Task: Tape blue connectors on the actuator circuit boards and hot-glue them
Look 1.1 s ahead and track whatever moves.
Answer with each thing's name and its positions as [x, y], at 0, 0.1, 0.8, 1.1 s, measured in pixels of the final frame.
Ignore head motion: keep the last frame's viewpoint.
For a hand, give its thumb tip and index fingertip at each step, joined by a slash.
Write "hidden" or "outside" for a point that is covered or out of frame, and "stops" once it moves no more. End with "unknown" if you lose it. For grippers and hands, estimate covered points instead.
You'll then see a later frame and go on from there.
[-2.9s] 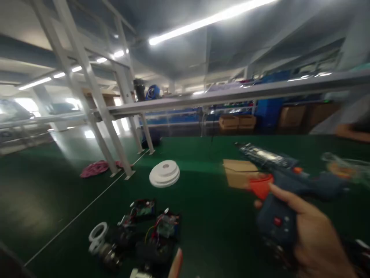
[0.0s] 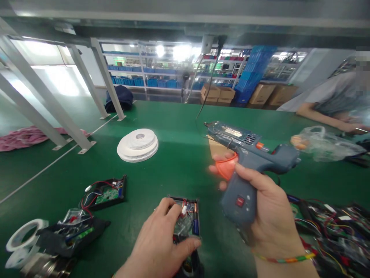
blue-gray hot glue gun with orange trigger: [250, 160] [252, 160] [287, 161] [311, 164]
black actuator assembly with circuit board and wires: [185, 236] [184, 236] [172, 234] [166, 229]
left hand: [191, 236]/[187, 219] [190, 233]/[189, 216] [182, 223]/[183, 211] [184, 226]/[178, 214]
right hand: [231, 162]/[227, 153] [233, 162]/[228, 154] [266, 162]/[252, 151] [291, 160]/[269, 150]

